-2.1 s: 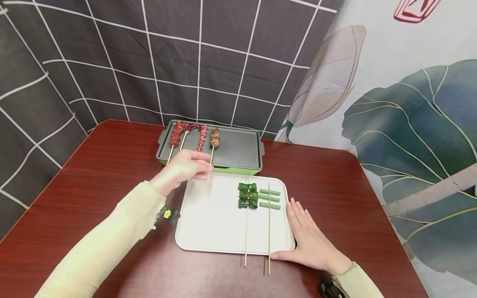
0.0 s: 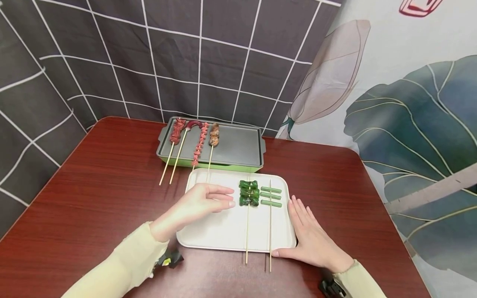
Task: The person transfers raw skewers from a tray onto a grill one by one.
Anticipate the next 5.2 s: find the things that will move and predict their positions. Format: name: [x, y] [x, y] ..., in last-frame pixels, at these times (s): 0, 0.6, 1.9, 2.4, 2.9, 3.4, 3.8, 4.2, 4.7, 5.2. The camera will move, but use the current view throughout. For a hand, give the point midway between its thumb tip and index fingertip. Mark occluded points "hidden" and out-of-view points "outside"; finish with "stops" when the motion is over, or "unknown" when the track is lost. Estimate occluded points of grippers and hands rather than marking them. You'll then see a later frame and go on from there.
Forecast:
green pepper skewer: [249, 195] [249, 195] [249, 195] [249, 195] [249, 195] [250, 198] [252, 198] [255, 196] [253, 183] [248, 164]
left hand: [236, 199] [243, 214] [252, 231] [251, 231] [250, 233] [249, 236] [250, 240] [251, 240] [248, 227] [245, 204]

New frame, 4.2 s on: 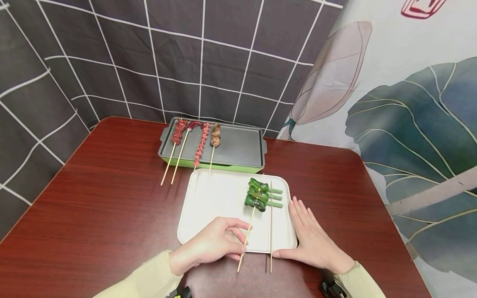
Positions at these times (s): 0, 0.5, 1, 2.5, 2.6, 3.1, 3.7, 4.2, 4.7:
green pepper skewer: [256, 197] [254, 184] [250, 165] [232, 142] stops
left hand: [252, 241] [249, 227] [246, 205] [232, 166] [233, 165] [233, 163] [245, 168] [259, 193] [263, 208]

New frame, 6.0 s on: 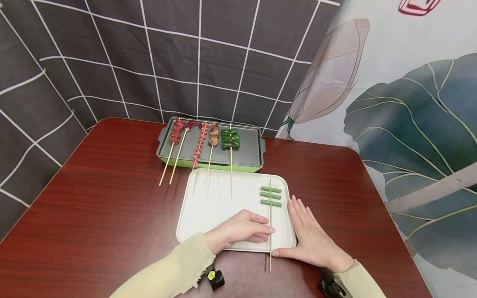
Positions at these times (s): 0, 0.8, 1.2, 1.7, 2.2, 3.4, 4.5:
green bean skewer: [271, 196] [270, 196] [271, 197] [276, 191] [272, 164] [253, 133] [250, 140]
left hand: [274, 228] [275, 227] [274, 228] [275, 227] [271, 204] [256, 158] [253, 157]

